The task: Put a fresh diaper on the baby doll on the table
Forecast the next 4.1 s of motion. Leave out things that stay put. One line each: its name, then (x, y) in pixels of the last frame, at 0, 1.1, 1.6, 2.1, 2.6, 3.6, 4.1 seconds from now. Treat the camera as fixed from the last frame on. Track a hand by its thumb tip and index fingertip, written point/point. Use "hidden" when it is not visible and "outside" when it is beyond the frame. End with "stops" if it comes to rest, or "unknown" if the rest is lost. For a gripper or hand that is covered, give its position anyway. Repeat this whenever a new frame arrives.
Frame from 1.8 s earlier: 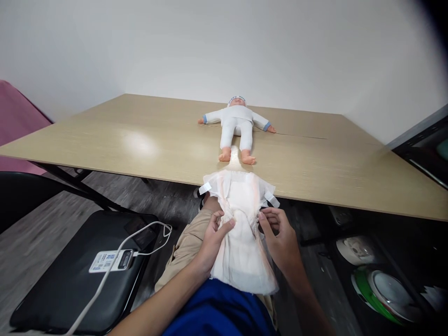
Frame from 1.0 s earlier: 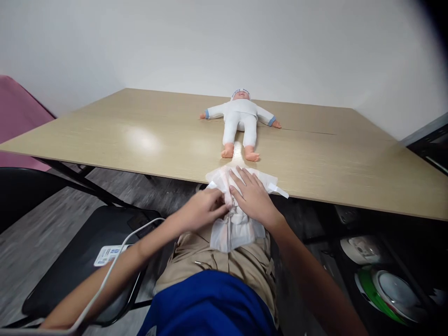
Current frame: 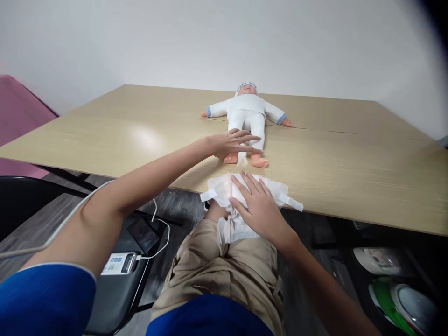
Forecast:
baby doll in white onesie: (246, 114) (247, 108) (244, 97) (245, 100) (247, 109) stops
white disposable diaper: (242, 200) (249, 195) (245, 166) (241, 139) stops
left hand: (224, 154)/(259, 151) (269, 105)/(271, 94) (271, 75)/(268, 74) (266, 86)/(266, 81) (256, 129)/(263, 110) (216, 150)/(232, 146) (236, 145)/(238, 133)
right hand: (232, 198)/(232, 177) (231, 163)/(229, 151) unknown

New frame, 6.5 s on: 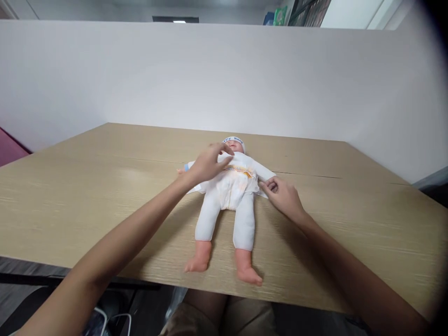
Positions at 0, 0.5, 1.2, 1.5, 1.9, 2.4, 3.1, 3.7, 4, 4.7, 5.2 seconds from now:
white disposable diaper: (234, 186) (230, 190) (230, 189) (230, 188) (227, 186) (225, 188) (227, 188) (227, 188) (225, 187) (230, 188) (231, 187)
left hand: (231, 157)/(232, 156) (255, 187)/(249, 173) (249, 187)/(246, 168) (242, 181)/(239, 151) (200, 184)/(198, 174) (195, 183)/(184, 189) (225, 164)/(214, 173) (221, 170)/(216, 166) (221, 178)/(216, 161) (227, 208)/(214, 207) (227, 204)/(219, 205)
right hand: (261, 183)/(267, 187) (261, 191)/(271, 198) (239, 167)/(244, 173) (246, 188)/(242, 173) (244, 179)/(239, 172) (221, 172)/(231, 175) (221, 173)/(229, 174) (227, 169)/(233, 169) (232, 188)/(231, 189) (234, 209)/(241, 215) (232, 215)/(234, 208)

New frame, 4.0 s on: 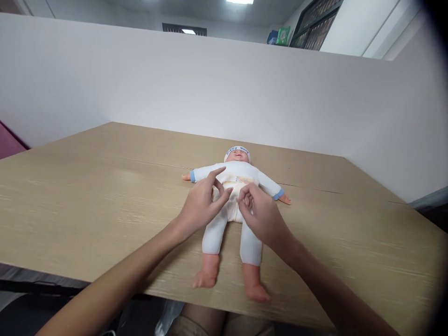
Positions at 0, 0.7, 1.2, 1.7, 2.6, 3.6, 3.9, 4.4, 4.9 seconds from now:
left hand: (232, 189)/(227, 171) (235, 219)/(221, 217) (235, 215)/(227, 215) (233, 215)/(225, 212) (233, 212)/(229, 209) (229, 199)/(228, 203) (230, 200)/(221, 206) (217, 196)/(215, 195) (213, 177)/(208, 166)
right hand: (242, 199)/(241, 200) (241, 220)/(248, 227) (240, 226)/(241, 219) (239, 226)/(241, 220) (246, 215)/(246, 217) (247, 209)/(250, 216) (248, 210)/(251, 214) (268, 208)/(266, 208) (259, 184)/(265, 173)

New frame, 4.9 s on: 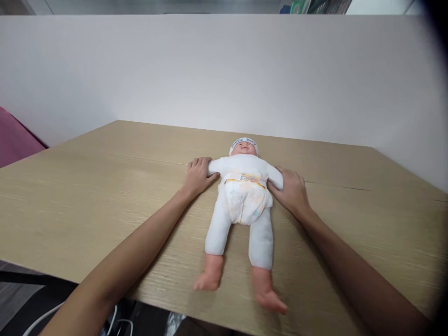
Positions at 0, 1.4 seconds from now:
baby doll in white onesie: (244, 184) outside
right hand: (270, 181)/(277, 168) outside

